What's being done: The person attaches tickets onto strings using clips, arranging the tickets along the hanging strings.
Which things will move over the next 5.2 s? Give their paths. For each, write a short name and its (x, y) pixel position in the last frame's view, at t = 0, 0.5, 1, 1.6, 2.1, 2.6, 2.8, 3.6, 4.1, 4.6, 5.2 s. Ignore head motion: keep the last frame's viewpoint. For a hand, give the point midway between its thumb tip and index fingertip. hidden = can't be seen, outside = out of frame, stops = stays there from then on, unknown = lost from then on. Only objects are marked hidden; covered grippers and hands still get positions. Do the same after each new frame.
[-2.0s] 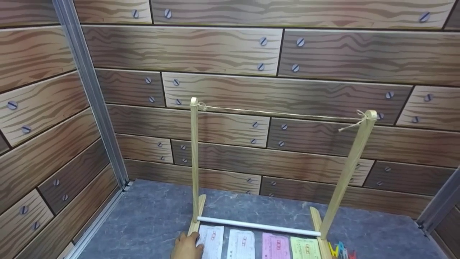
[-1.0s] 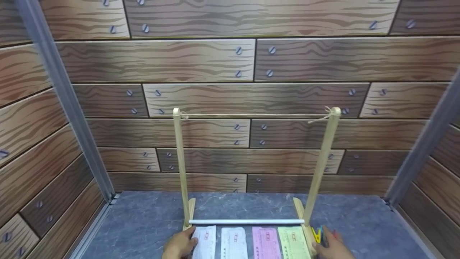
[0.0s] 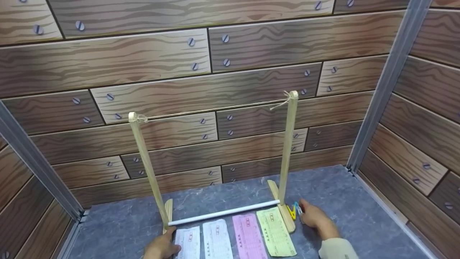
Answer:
white paper ticket: (188, 245) (188, 245) (188, 245) (188, 245) (188, 245) (184, 257) (185, 254) (192, 235) (192, 228) (186, 223) (187, 211)
silver metal clip: hidden hidden hidden (319, 237) (326, 226) (330, 224) (329, 224) (318, 209) (311, 197) (299, 188) (284, 174)
left hand: (186, 239) (185, 241) (184, 240) (185, 240) (184, 239) (185, 233) (185, 230) (185, 216) (186, 211) (188, 203) (186, 190)
right hand: (304, 211) (308, 210) (313, 220) (317, 227) (329, 221) (337, 219) (336, 216) (323, 200) (315, 191) (304, 184) (288, 172)

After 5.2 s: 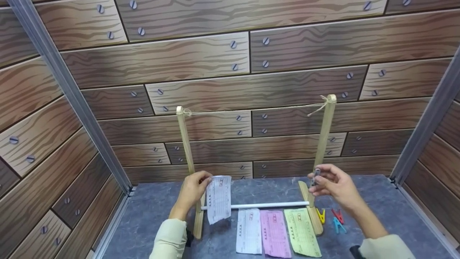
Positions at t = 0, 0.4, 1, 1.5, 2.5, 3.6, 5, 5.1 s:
white paper ticket: (219, 199) (215, 184) (210, 166) (209, 151) (207, 136) stops
silver metal clip: (316, 177) (303, 168) (293, 156) (287, 149) (281, 147) (269, 139) (215, 104) (211, 105)
left hand: (219, 180) (216, 167) (211, 150) (207, 131) (201, 116) stops
right hand: (320, 175) (307, 166) (296, 154) (290, 149) (283, 146) (273, 139) (222, 105) (218, 103)

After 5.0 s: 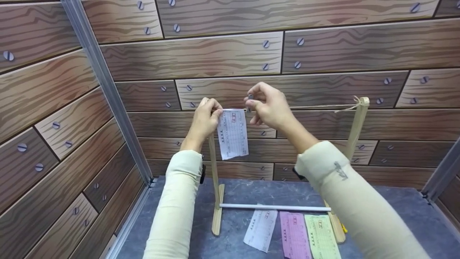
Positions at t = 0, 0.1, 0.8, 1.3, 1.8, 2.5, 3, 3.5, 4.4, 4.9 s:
silver metal clip: (249, 102) (245, 104) (229, 107) (229, 105) (234, 114) stops
left hand: (228, 115) (228, 115) (228, 116) (228, 116) (230, 115) (221, 116) (220, 143) (227, 164) (232, 205) (257, 225)
right hand: (253, 104) (250, 102) (234, 106) (234, 106) (267, 112) (334, 139) (355, 165) (357, 197) (347, 227) (349, 231)

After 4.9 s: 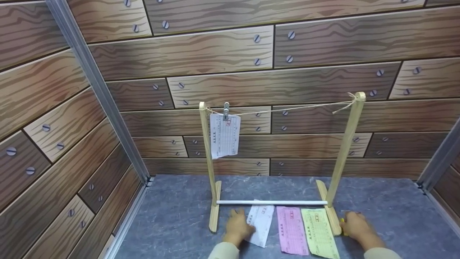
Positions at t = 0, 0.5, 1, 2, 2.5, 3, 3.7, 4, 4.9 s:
white paper ticket: (260, 224) (259, 228) (260, 229) (257, 226) (250, 226) (251, 225) (249, 208) (250, 198) (260, 160)
yellow plastic clip: (342, 222) (342, 222) (345, 216) (337, 204) (331, 199) (329, 194) (322, 185) (321, 181) (318, 172)
left hand: (254, 221) (254, 221) (257, 221) (258, 212) (259, 208) (257, 201) (255, 183) (255, 176) (256, 146)
right hand: (345, 224) (348, 226) (348, 218) (334, 204) (329, 198) (327, 194) (320, 183) (318, 179) (314, 172)

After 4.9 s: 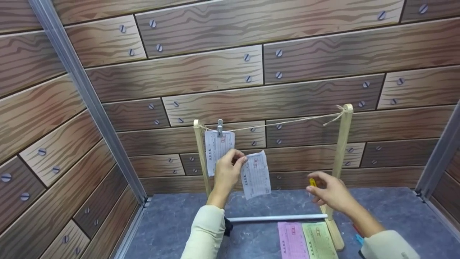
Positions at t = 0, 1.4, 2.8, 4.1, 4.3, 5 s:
white paper ticket: (255, 175) (255, 152) (258, 154) (248, 151) stops
yellow plastic clip: (313, 184) (312, 180) (277, 129) (251, 123) (249, 126) (249, 128)
left hand: (251, 160) (252, 130) (252, 136) stops
right hand: (311, 184) (309, 178) (277, 131) (254, 122) (252, 125) (256, 128)

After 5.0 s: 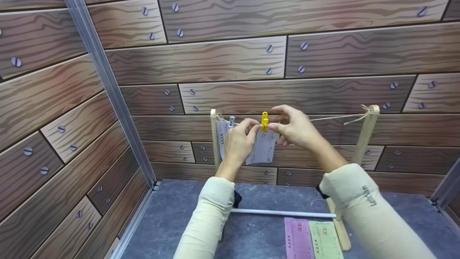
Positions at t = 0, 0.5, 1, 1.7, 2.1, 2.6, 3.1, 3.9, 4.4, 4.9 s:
pink paper ticket: (298, 239) (298, 239) (298, 239) (298, 239) (298, 239) (298, 239) (310, 248) (299, 256) stops
blue plastic clip: (374, 247) (374, 247) (374, 247) (374, 247) (374, 247) (374, 247) (373, 247) (373, 246) (370, 247) (361, 242)
left hand: (265, 130) (260, 126) (252, 140) (255, 170) (266, 190) (289, 218) (296, 236) (292, 236) stops
right hand: (274, 122) (296, 124) (325, 141) (346, 175) (354, 195) (364, 218) (368, 235) (378, 256) (375, 254) (369, 242)

